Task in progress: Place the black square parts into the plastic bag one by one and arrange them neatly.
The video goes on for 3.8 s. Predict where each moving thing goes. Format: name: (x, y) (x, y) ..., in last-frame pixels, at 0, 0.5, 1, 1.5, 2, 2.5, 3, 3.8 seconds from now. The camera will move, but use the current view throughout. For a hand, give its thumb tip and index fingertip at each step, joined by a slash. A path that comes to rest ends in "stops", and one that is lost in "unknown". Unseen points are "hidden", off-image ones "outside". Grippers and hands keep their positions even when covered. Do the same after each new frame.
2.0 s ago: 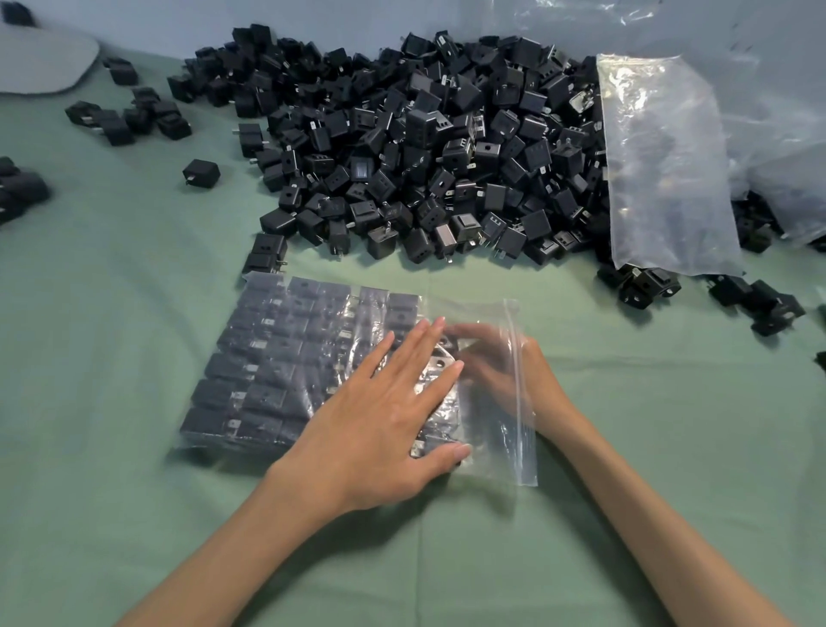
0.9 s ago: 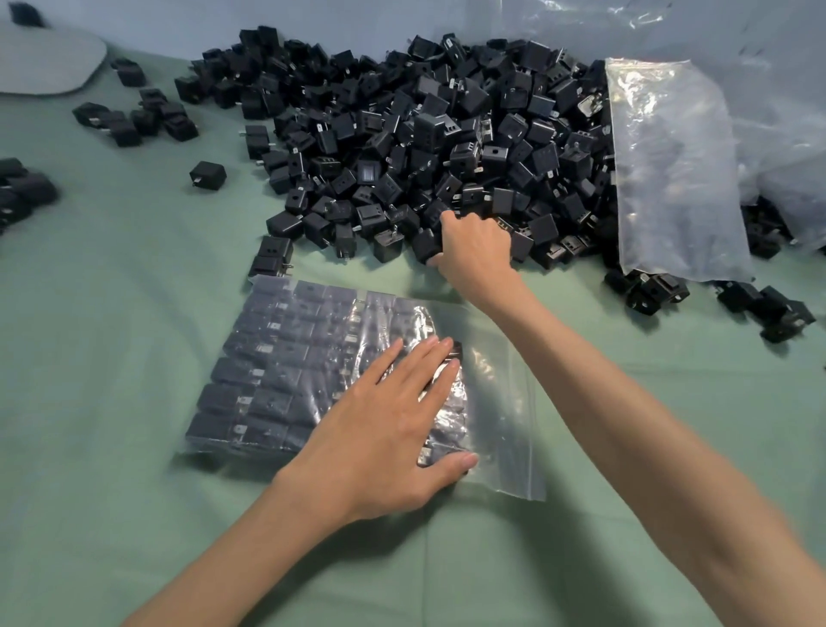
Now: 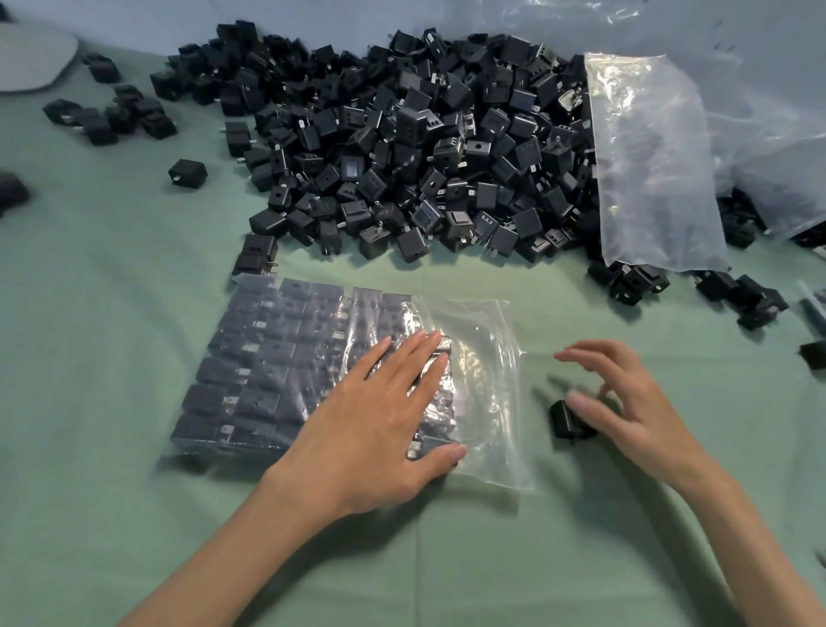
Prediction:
black square plug adapter: (570, 420) (545, 365) (469, 332) (443, 321) (425, 322) (426, 322) (397, 304) (397, 304)
left hand: (464, 442)/(444, 341) (464, 443)/(446, 340) (465, 442)/(444, 343) (465, 441)/(443, 344) (463, 439)/(444, 342) (464, 438)/(445, 341) (467, 374)/(446, 299) (465, 378)/(445, 301)
right hand: (568, 391)/(548, 366) (525, 378)/(511, 354) (461, 345)/(462, 315) (449, 332)/(439, 303) (440, 317)/(430, 305) (446, 322)/(436, 304) (462, 351)/(441, 329) (474, 235)/(474, 214)

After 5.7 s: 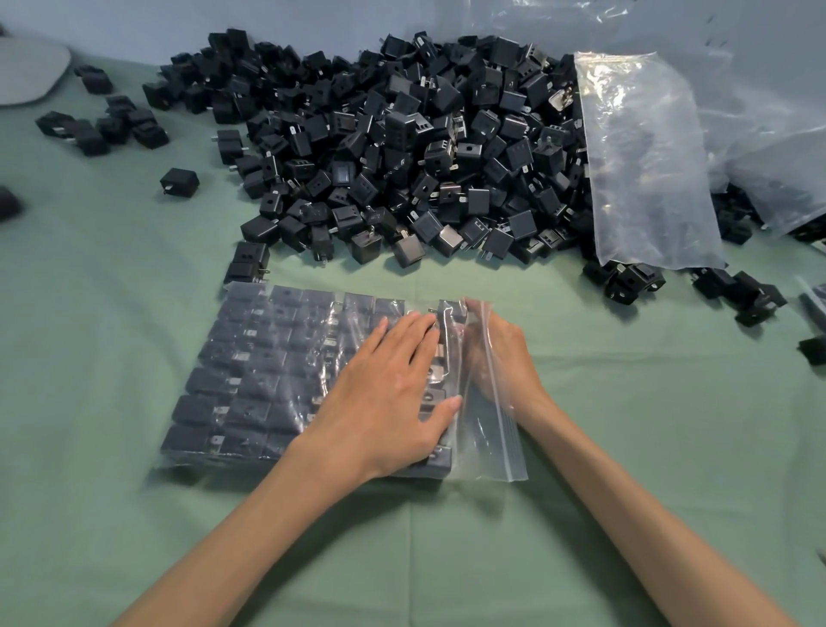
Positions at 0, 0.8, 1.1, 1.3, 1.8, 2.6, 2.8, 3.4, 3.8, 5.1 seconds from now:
left hand: (461, 390)/(439, 310) (462, 395)/(454, 320) (455, 394)/(442, 310) (454, 396)/(434, 306) (451, 385)/(427, 299) (456, 401)/(444, 310) (455, 403)/(455, 324) (447, 380)/(447, 314) (446, 346)/(418, 317) (465, 288)/(466, 296)
right hand: (459, 310)/(449, 323) (446, 310)/(449, 327) (435, 304)/(439, 335) (434, 302)/(442, 341) (444, 322)/(451, 333) (478, 314)/(445, 289) (466, 320)/(446, 295) (462, 325)/(433, 296) (437, 330)/(431, 295) (458, 321)/(454, 282)

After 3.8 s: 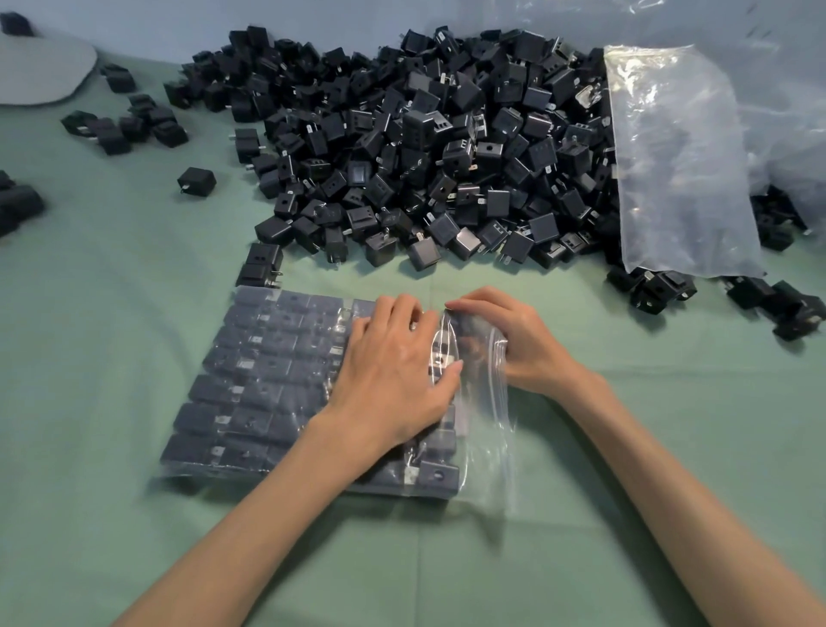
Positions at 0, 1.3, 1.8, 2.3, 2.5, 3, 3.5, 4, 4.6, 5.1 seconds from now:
black square plug adapter: (465, 326) (457, 326) (457, 324) (455, 322) (455, 321) (450, 313) (446, 323) (436, 328) (440, 313) (440, 312)
left hand: (460, 356)/(432, 324) (482, 295)/(482, 303) (460, 295)/(465, 296) (436, 322)/(434, 330) (434, 322)/(435, 328) (443, 320)/(432, 282) (465, 299)/(457, 311) (470, 298)/(467, 310) (424, 301)/(424, 302) (412, 298)/(415, 311)
right hand: (451, 338)/(446, 301) (473, 330)/(469, 289) (462, 328)/(458, 316) (454, 321)/(450, 323) (456, 319)/(450, 304) (442, 313)/(450, 304) (452, 318)/(453, 312) (449, 315)/(449, 322) (448, 305)/(445, 306) (451, 313)/(469, 309)

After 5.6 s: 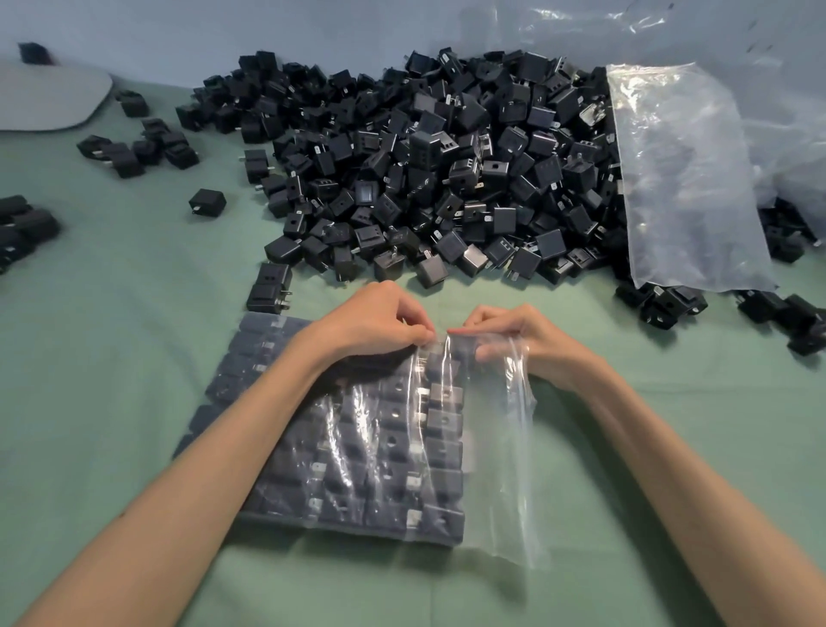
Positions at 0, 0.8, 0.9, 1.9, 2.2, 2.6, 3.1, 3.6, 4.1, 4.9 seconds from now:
clear zip bag of black parts: (359, 433) (350, 437) (351, 436) (350, 437) (348, 439) (352, 427) (354, 427) (358, 426) (358, 424) (352, 417)
black square plug adapter: (550, 244) (550, 244) (550, 244) (550, 244) (550, 244) (550, 244) (550, 244) (550, 244) (550, 244) (556, 293)
left hand: (437, 332)/(440, 345) (435, 342)/(441, 348) (432, 340)/(440, 348) (487, 348)/(470, 355) (484, 349)/(476, 353) (465, 345)/(464, 344) (478, 353)/(474, 313) (474, 395)/(446, 318) (475, 390)/(453, 308) (486, 413)/(457, 324)
right hand: (468, 353)/(445, 325) (477, 356)/(454, 345) (484, 355)/(462, 353) (478, 353)/(476, 354) (474, 358)/(489, 359) (476, 334)/(483, 338) (475, 347)/(497, 338) (490, 368)/(454, 359) (469, 398)/(452, 362) (522, 305)/(551, 292)

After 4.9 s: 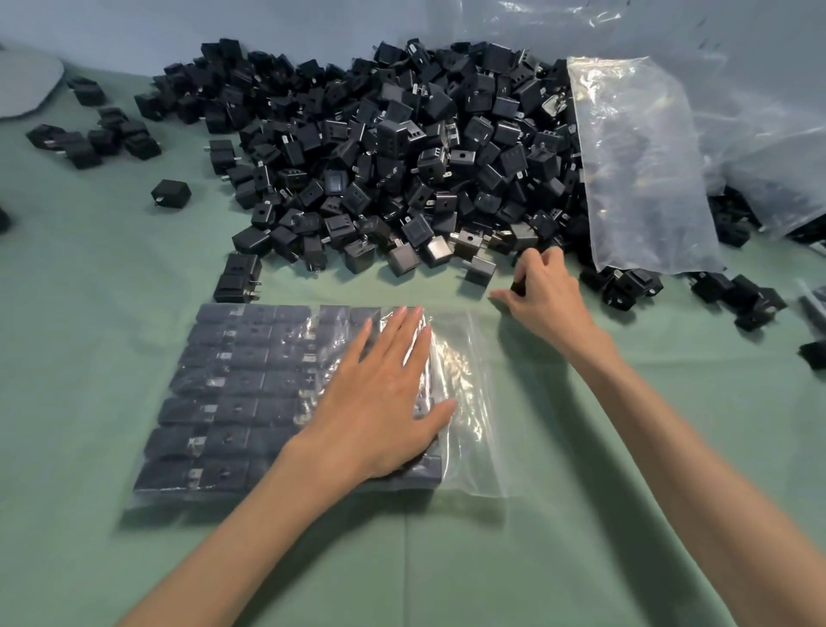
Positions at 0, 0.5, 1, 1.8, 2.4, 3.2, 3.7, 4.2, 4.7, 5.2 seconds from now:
black square plug adapter: (524, 278) (486, 422) (472, 459) (467, 476) stops
black square plug adapter: (479, 270) (479, 270) (479, 270) (479, 270) (520, 333) (461, 446) (462, 449) (454, 445) stops
black square plug adapter: hidden (500, 255) (500, 255) (500, 255) (500, 255) (500, 255) (500, 255) (496, 252) (510, 389) (461, 405)
left hand: (456, 393)/(428, 308) (467, 467)/(448, 389) (461, 488)/(446, 392) (478, 450)/(465, 364) (483, 463)/(455, 356) (485, 464)/(453, 359) (474, 455)/(464, 369) (475, 457)/(462, 370) (480, 462)/(431, 348) (483, 463)/(428, 346)
right hand: (493, 290)/(520, 278) (478, 441)/(468, 379) (477, 459)/(452, 432) (488, 466)/(478, 462) (513, 336)/(517, 316) (482, 440)/(461, 431) (489, 442)/(505, 469) (474, 261)/(492, 241) (514, 399)/(495, 374) (477, 415)/(464, 387)

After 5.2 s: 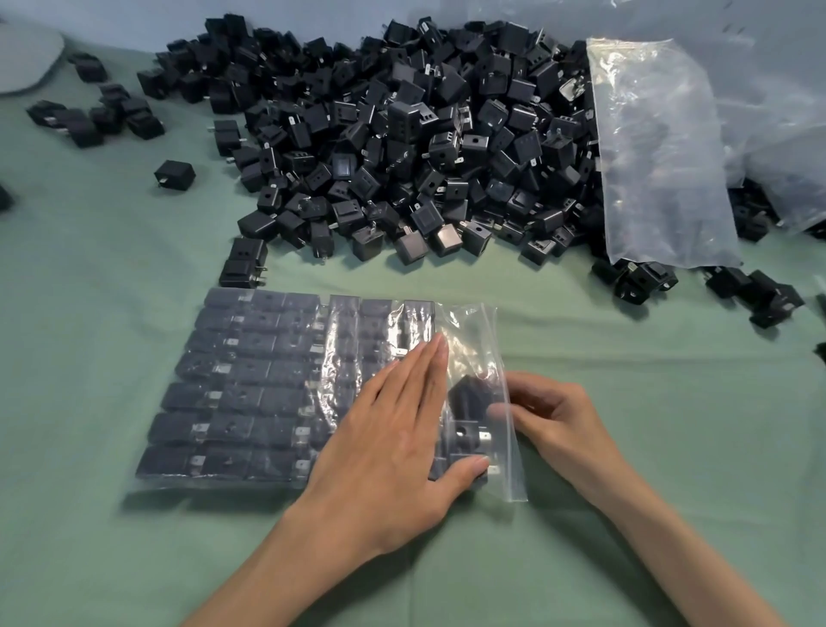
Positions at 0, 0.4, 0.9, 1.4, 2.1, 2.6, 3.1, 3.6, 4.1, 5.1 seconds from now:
black square plug adapter: (475, 238) (475, 238) (471, 232) (525, 351) (471, 383) (462, 383) stops
black square plug adapter: hidden hidden hidden (480, 225) (480, 225) (480, 225) (477, 271) (502, 351) (464, 352) (460, 359)
black square plug adapter: (447, 239) (447, 239) (447, 239) (447, 239) (447, 239) (447, 239) (447, 239) (447, 239) (447, 239) (523, 268)
left hand: (493, 457)/(439, 338) (490, 456)/(450, 343) (483, 448)/(457, 373) (485, 452)/(466, 366) (487, 452)/(478, 364) (486, 451)/(468, 363) (485, 453)/(469, 362) (488, 454)/(472, 359) (491, 455)/(464, 348) (493, 444)/(466, 339)
right hand: (485, 408)/(473, 380) (470, 416)/(464, 354) (465, 229)/(468, 212) (528, 358)/(532, 346) (466, 382)/(451, 368) (507, 290)/(495, 292) (463, 262)/(473, 262) (480, 369)/(468, 338) (460, 365)/(449, 337) (507, 271)/(506, 270)

